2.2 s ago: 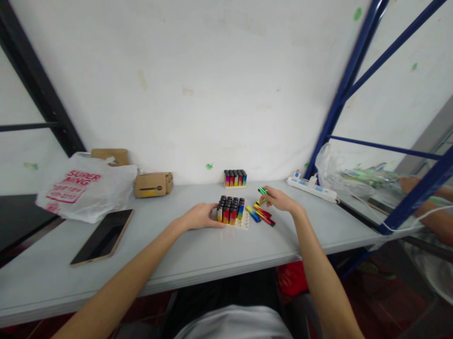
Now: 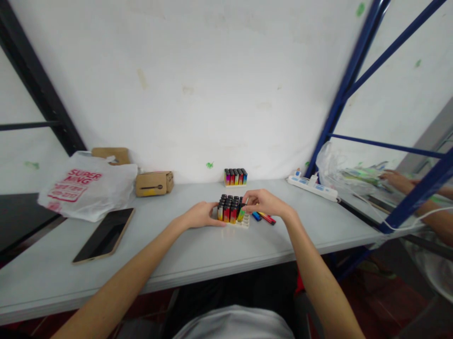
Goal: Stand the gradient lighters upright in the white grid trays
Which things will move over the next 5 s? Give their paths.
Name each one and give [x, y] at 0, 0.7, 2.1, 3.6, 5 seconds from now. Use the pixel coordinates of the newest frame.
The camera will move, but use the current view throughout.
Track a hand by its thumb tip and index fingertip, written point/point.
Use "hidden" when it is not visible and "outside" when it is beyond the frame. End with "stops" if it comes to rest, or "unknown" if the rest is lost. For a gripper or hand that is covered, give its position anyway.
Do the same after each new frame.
red-yellow gradient lighter: [263, 210] [263, 210] [258, 195] [256, 193] [240, 214]
right hand: [243, 210]/[244, 206] [258, 200]/[259, 200] [253, 190]/[254, 193] [251, 195]/[260, 201] [239, 215]/[247, 209]

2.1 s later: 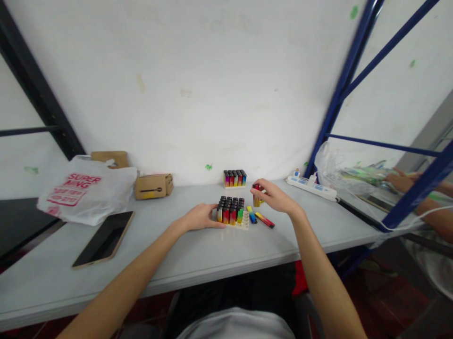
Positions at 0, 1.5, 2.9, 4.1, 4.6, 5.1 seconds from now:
red-yellow gradient lighter: [257, 196] [255, 194] [238, 216] stops
right hand: [252, 191]/[253, 194] [250, 197]/[259, 202] [238, 217]/[246, 210] [239, 213]/[249, 208] [265, 203]/[259, 199] [262, 200]/[260, 199]

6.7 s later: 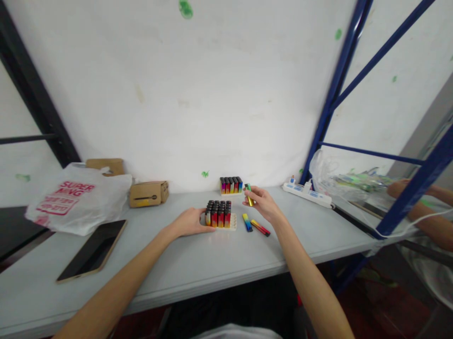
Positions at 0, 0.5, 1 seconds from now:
right hand: [246, 193]/[246, 191] [246, 187]/[249, 198] [244, 193]/[251, 202]

